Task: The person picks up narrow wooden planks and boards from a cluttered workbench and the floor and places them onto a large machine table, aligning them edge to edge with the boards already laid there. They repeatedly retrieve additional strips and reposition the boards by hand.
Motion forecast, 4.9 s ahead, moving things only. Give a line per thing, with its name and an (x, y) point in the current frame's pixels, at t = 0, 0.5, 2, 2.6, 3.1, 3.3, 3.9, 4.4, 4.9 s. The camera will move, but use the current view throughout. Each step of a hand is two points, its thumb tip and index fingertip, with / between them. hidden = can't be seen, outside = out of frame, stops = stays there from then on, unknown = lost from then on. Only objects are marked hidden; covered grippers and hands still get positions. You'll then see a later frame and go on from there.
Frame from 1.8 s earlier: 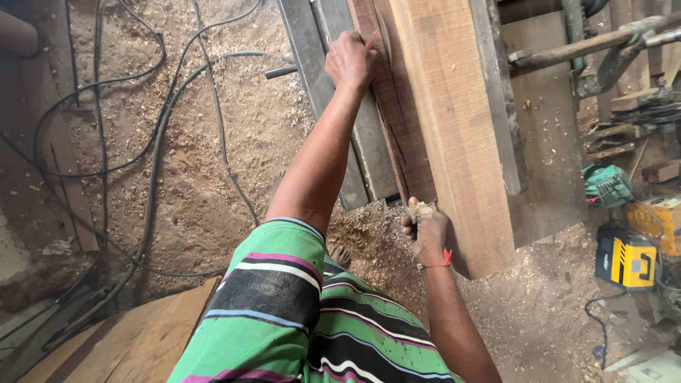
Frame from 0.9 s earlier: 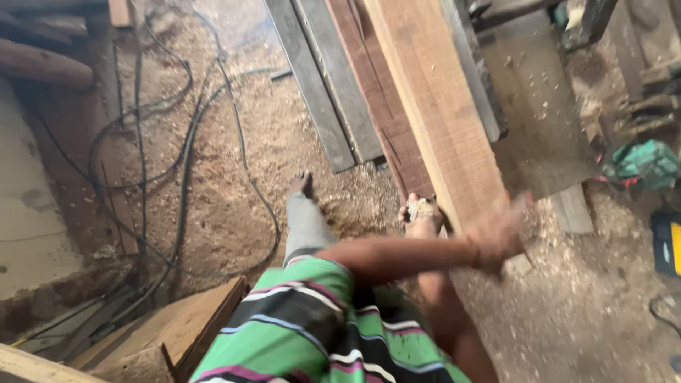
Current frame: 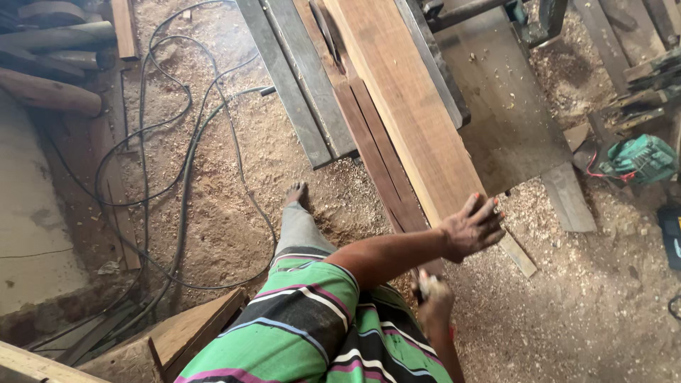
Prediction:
dark reddish-brown wooden plank: (381, 170) (413, 242) (390, 182) (384, 163) (374, 150) (374, 141) (367, 128) (366, 124) (366, 121)
left hand: (465, 254)/(506, 232) (412, 272)/(453, 248) (363, 161)/(354, 170) (359, 129)/(355, 130) (348, 113)/(348, 114) (347, 109)/(345, 108) (342, 99)/(340, 97) (353, 125)/(352, 121) (349, 118)/(349, 115)
right hand: (428, 274)/(421, 270) (471, 334)/(464, 324) (430, 284)/(426, 279) (424, 270)/(417, 269) (424, 243)/(417, 262) (421, 240)/(414, 258) (416, 239)/(410, 244) (410, 228)/(405, 239) (409, 216)/(402, 231)

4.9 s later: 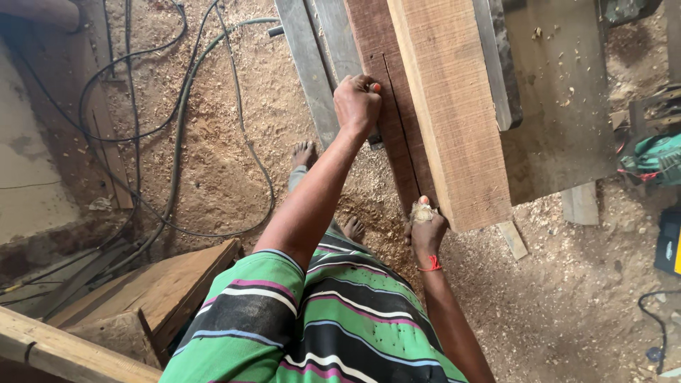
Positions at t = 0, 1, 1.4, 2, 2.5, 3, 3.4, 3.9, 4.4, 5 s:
dark reddish-brown wooden plank: (392, 90) (392, 98) (398, 118) (387, 90) (385, 80) (383, 71) (381, 61) (378, 47) (378, 31) (376, 25)
left hand: (373, 84)/(374, 80) (383, 105)/(377, 110) (412, 196)/(400, 206) (404, 174)/(399, 186) (401, 164)/(394, 177) (400, 156)/(393, 170) (397, 146)/(392, 162) (396, 137)/(390, 149) (396, 128)/(391, 140) (396, 124)/(390, 133)
right hand: (420, 204)/(410, 218) (429, 215)/(423, 216) (436, 225)/(426, 234) (424, 198)/(412, 211) (423, 188)/(412, 191) (421, 175)/(411, 189) (420, 164)/(409, 178) (417, 151)/(405, 166) (417, 140)/(406, 156) (418, 128)/(404, 140)

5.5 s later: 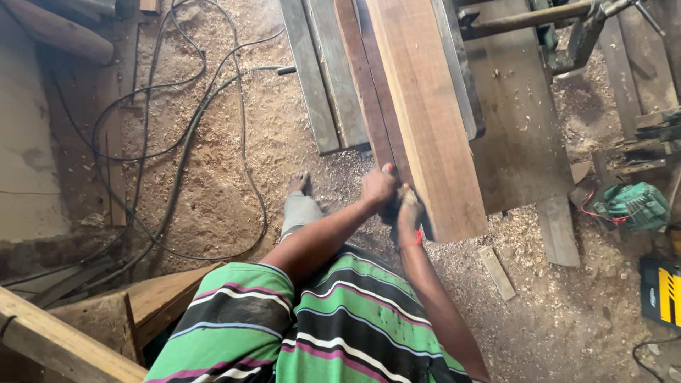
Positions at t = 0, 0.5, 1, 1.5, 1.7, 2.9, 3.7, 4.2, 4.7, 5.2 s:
dark reddish-brown wooden plank: (372, 90) (382, 144) (372, 173) (358, 182) (358, 183) (286, 221) outside outside (173, 235) (221, 202)
narrow dark brown wooden strip: hidden hidden hidden hidden hidden (319, 257) (86, 357) (83, 337) stops
thick light-coloured wooden beam: (426, 112) (426, 112) (426, 112) (426, 112) (426, 112) (426, 112) (426, 112) (426, 112) (434, 198) (443, 164)
left hand: (396, 173)/(387, 181) (404, 215)/(395, 226) (377, 233)/(369, 244) (342, 237)/(336, 247) (342, 237)/(336, 248) (269, 267)/(290, 292) outside outside (189, 334)/(216, 345) (227, 297)/(251, 304)
right hand: (409, 176)/(396, 184) (420, 236)/(409, 240) (402, 254)/(391, 266) (361, 243)/(352, 252) (362, 243)/(354, 262) (373, 275)/(366, 304) (215, 342)/(195, 317) (206, 329)/(191, 297) (413, 262)/(425, 243) (426, 240)/(425, 225)

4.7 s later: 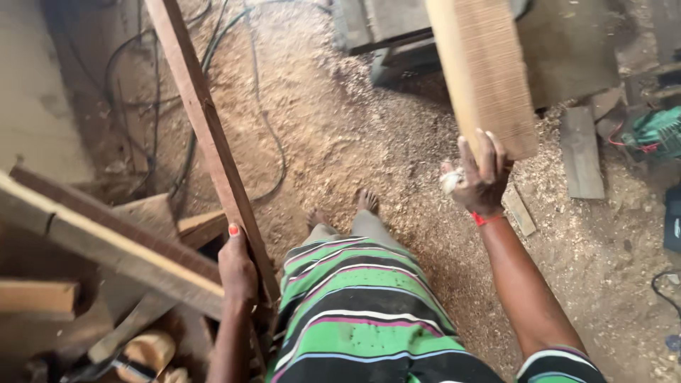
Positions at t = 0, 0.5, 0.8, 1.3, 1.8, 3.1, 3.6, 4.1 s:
dark reddish-brown wooden plank: (208, 133) (255, 92) (282, 82) (348, 63) (387, 86) (431, 90) (431, 83) (394, 55)
thick light-coloured wooden beam: (481, 69) (470, 41) (472, 14) outside (473, 15) stops
left hand: (233, 230)/(258, 245) (268, 189)/(290, 201) (284, 148)/(299, 174) (351, 124)/(361, 148) (399, 138)/(422, 153) (416, 27)/(405, 32) (415, 25)/(405, 31) (378, 24)/(374, 28)
right hand: (447, 164)/(462, 141) (461, 142)/(460, 125) (453, 118)/(452, 94) (441, 86)/(445, 61) (434, 192)/(442, 178) (466, 191)/(450, 199) (452, 185)/(448, 184) (427, 163)/(422, 162)

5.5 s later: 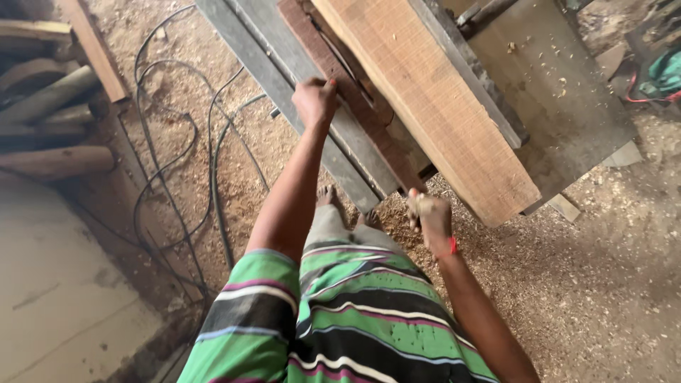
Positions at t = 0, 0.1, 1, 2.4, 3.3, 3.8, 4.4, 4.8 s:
dark reddish-brown wooden plank: (351, 96) (349, 111) (411, 204) (434, 184) (426, 163) (424, 155) (426, 155) (427, 149)
left hand: (333, 77)/(331, 82) (330, 90)/(327, 96) (390, 212)/(386, 207) (403, 155)/(402, 152) (394, 134)/(390, 131) (391, 124)/(385, 120) (392, 121)/(389, 119) (401, 128)/(400, 137)
right hand: (413, 197)/(409, 206) (408, 214)/(404, 215) (491, 288)/(493, 294) (495, 275)/(486, 271) (483, 255)/(474, 257) (483, 251)/(478, 257) (481, 249)/(477, 253) (481, 239)/(476, 244)

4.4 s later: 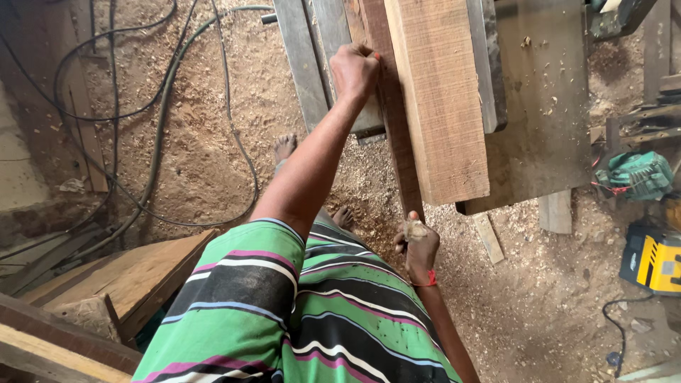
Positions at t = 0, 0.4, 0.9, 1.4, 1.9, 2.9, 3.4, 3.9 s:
dark reddish-brown wooden plank: (394, 104) (397, 100) (396, 99) (397, 90) (393, 80) (397, 82) (400, 77) (402, 74)
left hand: (375, 52)/(374, 51) (381, 64)/(376, 74) (401, 135)/(390, 144) (413, 175)/(409, 187) (408, 175)/(400, 178) (405, 169)/(403, 181) (409, 161)/(406, 177) (411, 163)/(409, 174)
right hand: (406, 222)/(401, 225) (410, 215)/(403, 218) (410, 205)/(402, 216) (418, 206)/(407, 219) (414, 197)/(404, 208) (415, 189)/(403, 200) (416, 182)/(404, 194) (416, 189)/(406, 193)

